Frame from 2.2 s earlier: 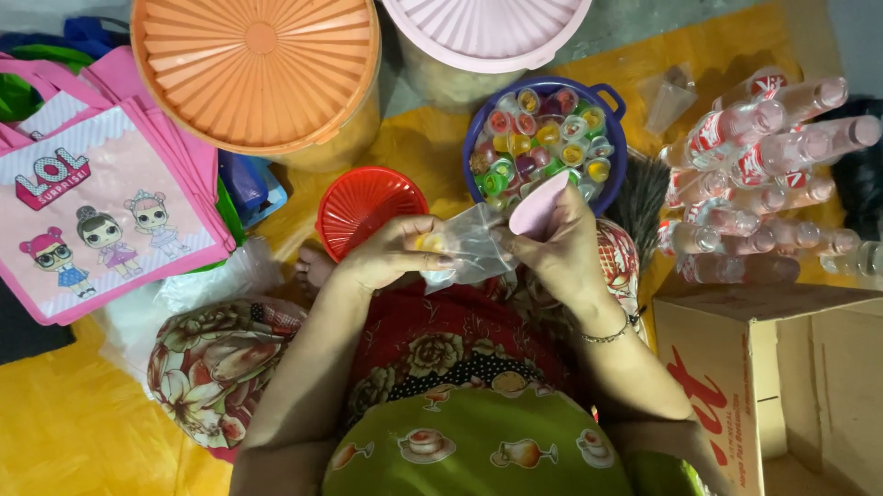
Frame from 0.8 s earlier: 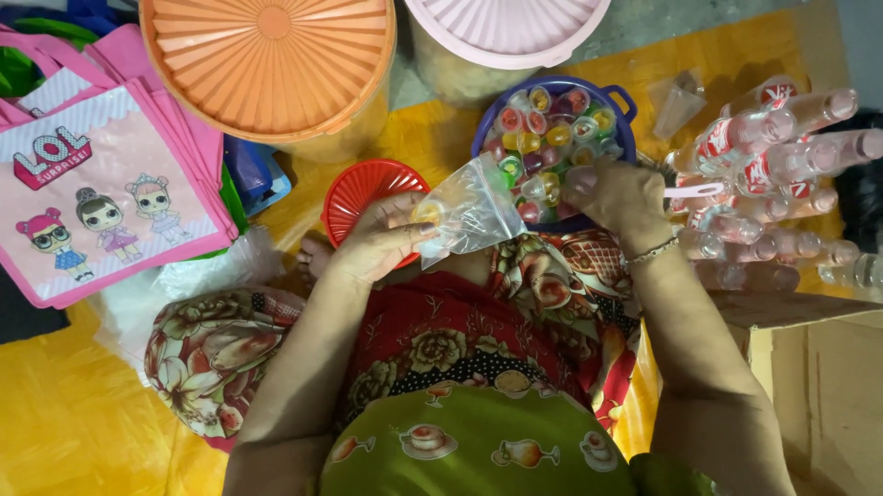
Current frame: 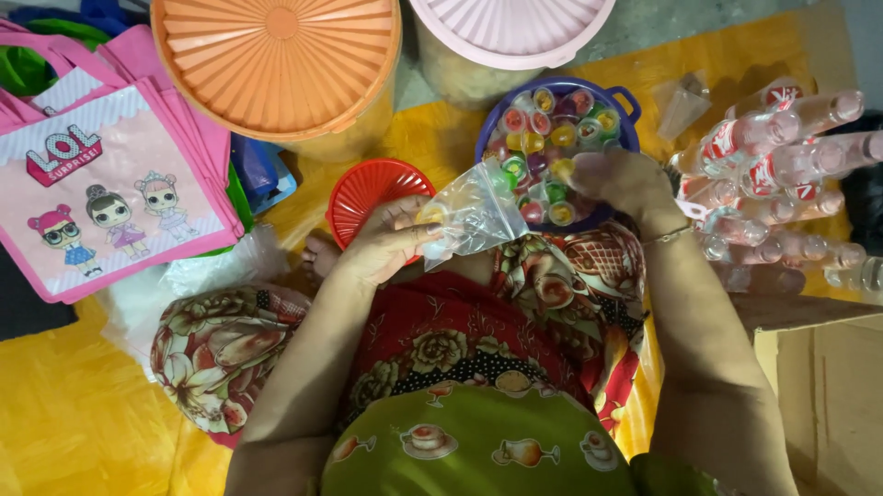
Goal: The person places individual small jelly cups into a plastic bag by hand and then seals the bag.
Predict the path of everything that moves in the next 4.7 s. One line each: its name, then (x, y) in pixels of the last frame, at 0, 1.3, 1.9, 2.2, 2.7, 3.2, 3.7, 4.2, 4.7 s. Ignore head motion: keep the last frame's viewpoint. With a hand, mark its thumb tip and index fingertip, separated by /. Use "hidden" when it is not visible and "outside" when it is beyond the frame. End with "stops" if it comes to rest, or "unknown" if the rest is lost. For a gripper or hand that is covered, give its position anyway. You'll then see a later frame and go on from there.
small clear zip bag: (472, 212) (504, 225) (502, 235) (477, 225) (459, 208) (461, 212) (484, 215) (467, 226) (480, 233)
pink plastic rice paddle: (621, 182) (575, 176) (538, 193) (598, 152) (570, 187) (545, 175) (553, 168) (525, 193) (538, 208)
green jelly cup: hidden hidden hidden hidden hidden hidden (532, 182) (500, 207) (514, 228)
yellow jelly cup: (432, 216) hidden hidden hidden (436, 233) (437, 236) hidden hidden hidden
left hand: (440, 227)/(444, 207) (495, 237)/(493, 223) (495, 246)/(497, 239) (485, 238)/(480, 226) (467, 209)/(466, 205) (472, 219)/(474, 207) (498, 233)/(488, 216) (491, 237)/(483, 219) (496, 264)/(493, 235)
right hand: (583, 192)/(600, 172) (576, 157)/(569, 163) (506, 215)/(525, 179) (568, 179)/(616, 131) (497, 199)/(539, 174) (507, 184)/(550, 162) (509, 202)/(529, 167) (491, 231)/(516, 187) (517, 257)/(531, 192)

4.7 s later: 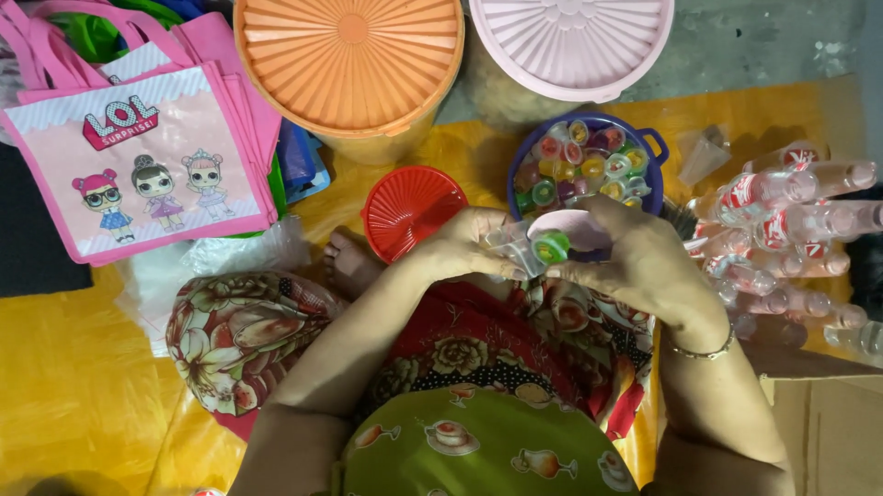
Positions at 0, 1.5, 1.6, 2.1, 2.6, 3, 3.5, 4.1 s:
small clear zip bag: (513, 249) (507, 241) (509, 238) (519, 233) (512, 237) (503, 251) (493, 236) (516, 234)
pink plastic rice paddle: (575, 231) (557, 228) (560, 220) (584, 204) (569, 216) (553, 230) (698, 189) (676, 226)
green jelly cup: (550, 248) (503, 223) (502, 219) (516, 234) (510, 235) (494, 244) (476, 231) (494, 247)
yellow jelly cup: hidden hidden (496, 260) (499, 250) (492, 266) (487, 278) hidden hidden
left hand: (526, 280)/(525, 253) (527, 250)/(536, 227) (525, 246)/(535, 227) (518, 274)/(529, 240) (514, 266)/(521, 233) (525, 273)/(531, 252) (501, 256)/(504, 237) (509, 285)/(527, 237)
right hand: (550, 276)/(571, 216) (548, 254)/(550, 193) (542, 248)/(550, 181) (561, 244)/(577, 184) (548, 259)/(560, 193) (545, 266)/(537, 211) (650, 224)/(694, 168) (655, 228)/(676, 218)

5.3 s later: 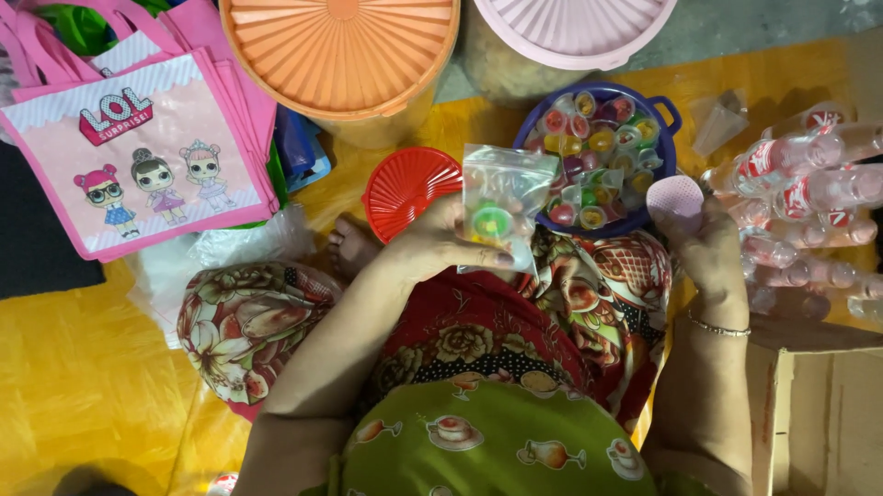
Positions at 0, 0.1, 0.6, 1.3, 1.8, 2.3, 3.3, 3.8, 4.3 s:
small clear zip bag: (502, 207) (498, 204) (492, 201) (482, 208) (489, 220) (498, 225) (494, 248) (497, 242) (501, 245)
pink plastic rice paddle: (676, 205) (686, 202) (628, 139) (634, 167) (643, 155) (648, 137) (615, 129) (638, 157) (565, 216)
green jelly cup: (488, 222) (484, 219) (485, 211) (468, 212) (474, 217) (482, 223) (457, 244) (468, 237) (474, 242)
red jelly cup: hidden hidden hidden hidden hidden hidden hidden (605, 159) (527, 226)
yellow jelly cup: (483, 241) (479, 238) (479, 246) (466, 248) (470, 249) (480, 253) hidden hidden hidden
left hand: (504, 265)/(519, 217) (504, 257)/(512, 213) (511, 226)/(505, 209) (492, 207)/(486, 189) (502, 206)/(502, 204) (513, 211)/(501, 221) (491, 253)/(481, 246) (502, 256)/(484, 235) (507, 267)/(509, 225)
right hand: (656, 213)/(682, 187) (666, 211)/(694, 196) (635, 138)/(635, 137) (585, 119)/(617, 128) (564, 130)/(599, 121) (576, 106)/(604, 124) (594, 116)/(607, 132) (620, 166)/(619, 146) (528, 242)/(572, 213)

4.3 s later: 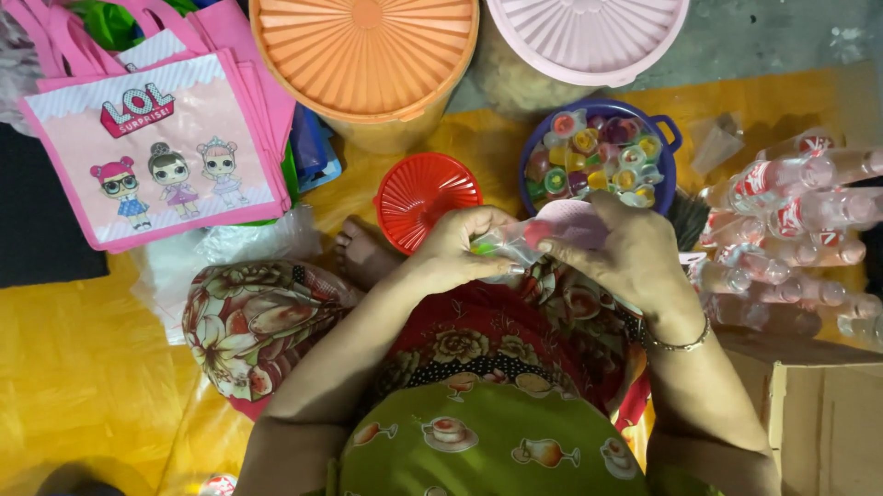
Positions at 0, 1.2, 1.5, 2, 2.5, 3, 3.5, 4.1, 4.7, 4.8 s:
small clear zip bag: (510, 251) (508, 258) (514, 233) (510, 238) (523, 236) (523, 246) (509, 253) (497, 242) (514, 231) (513, 233)
pink plastic rice paddle: (574, 225) (555, 250) (590, 239) (614, 209) (593, 232) (597, 242) (589, 240) (551, 232) (581, 205) (575, 202)
green jelly cup: (484, 247) (499, 269) (491, 262) (493, 256) (500, 255) (503, 260) (498, 271) (495, 263) (524, 246) (524, 247)
red jelly cup: (537, 233) (528, 226) (525, 224) (531, 235) (524, 236) (519, 234) (506, 246) (498, 245) (510, 227) (510, 228)
yellow jelly cup: hidden hidden hidden (472, 270) hidden hidden hidden hidden (473, 243) (472, 248)
left hand: (516, 272)/(519, 231) (521, 245)/(544, 218) (501, 219)/(540, 202) (511, 303)/(520, 240) (510, 287)/(518, 221) (515, 297)/(527, 259) (515, 294)/(513, 241) (505, 278)/(511, 212) (507, 260)/(502, 208) (511, 268)/(507, 225)
right hand: (538, 248)/(580, 222) (546, 289)/(538, 170) (546, 255)/(568, 164) (557, 230)/(582, 168) (558, 258)/(569, 191) (563, 270)/(569, 198) (530, 274)/(536, 196) (517, 262)/(513, 194) (540, 240)/(553, 187) (541, 237)/(543, 189)

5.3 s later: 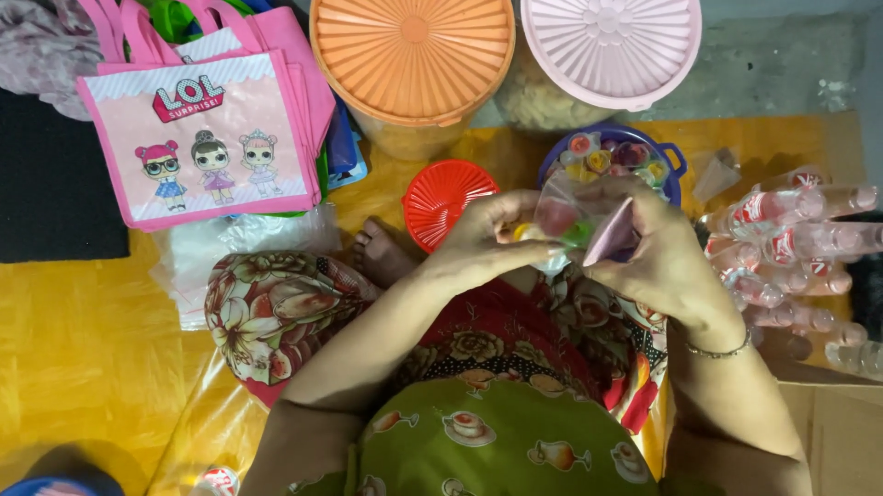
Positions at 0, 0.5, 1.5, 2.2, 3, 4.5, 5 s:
small clear zip bag: (559, 223) (555, 218) (557, 233) (550, 238) (543, 246) (539, 250) (549, 246)
pink plastic rice paddle: (610, 231) (640, 231) (636, 234) (634, 220) (626, 233) (600, 235) (640, 226)
green jelly cup: (578, 233) (573, 222) hidden (565, 222) (559, 231) (550, 236) (563, 239)
red jelly cup: (555, 215) (540, 211) hidden (531, 224) (528, 231) (520, 246) (539, 256)
yellow jelly cup: (524, 233) (532, 241) (545, 256) (548, 254) (534, 277) (546, 277) hidden
left hand: (558, 250)/(562, 207) (553, 229)/(547, 211) (563, 238)/(566, 205) (548, 260)/(554, 208) (549, 259)/(547, 208) (524, 226)/(513, 220) (525, 246)/(528, 219)
right hand: (586, 261)/(584, 184) (582, 224)/(622, 188) (575, 241)/(618, 208) (567, 237)/(601, 204) (551, 251)/(585, 205) (564, 260)/(573, 241) (594, 250)/(608, 221)

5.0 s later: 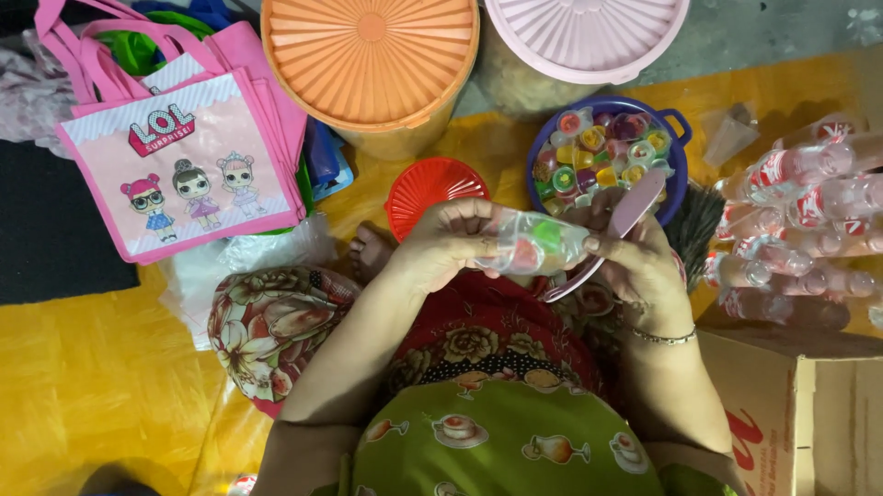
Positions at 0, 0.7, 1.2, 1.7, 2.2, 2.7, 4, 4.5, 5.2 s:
small clear zip bag: (533, 244) (532, 243) (528, 236) (516, 230) (513, 232) (495, 229) (482, 292) (499, 241) (495, 249)
pink plastic rice paddle: (628, 214) (605, 237) (600, 230) (584, 226) (589, 228) (575, 231) (616, 203) stops
green jelly cup: (546, 234) (548, 231) (540, 223) (527, 220) (515, 213) (503, 220) (501, 292) (501, 258) (498, 266)
red jelly cup: (523, 255) (515, 254) (514, 245) (499, 227) (497, 247) (474, 236) hidden (486, 226) (487, 238)
yellow jelly cup: hidden hidden hidden hidden (520, 249) (501, 246) (473, 317) (468, 265) (471, 272)
left hand: (506, 246)/(509, 216) (511, 249)/(519, 223) (530, 242)/(528, 228) (525, 244)/(527, 213) (519, 230)/(515, 214) (490, 206)/(495, 197) (500, 302)/(487, 209) (495, 287)/(487, 223) (496, 248)/(494, 220)
right hand: (580, 244)/(594, 211) (544, 267)/(571, 217) (547, 235)/(579, 205) (529, 242)/(559, 202) (538, 246)/(547, 206) (530, 261)/(537, 218) (487, 271)/(489, 253) (538, 210)/(542, 211) (501, 290)/(510, 224)

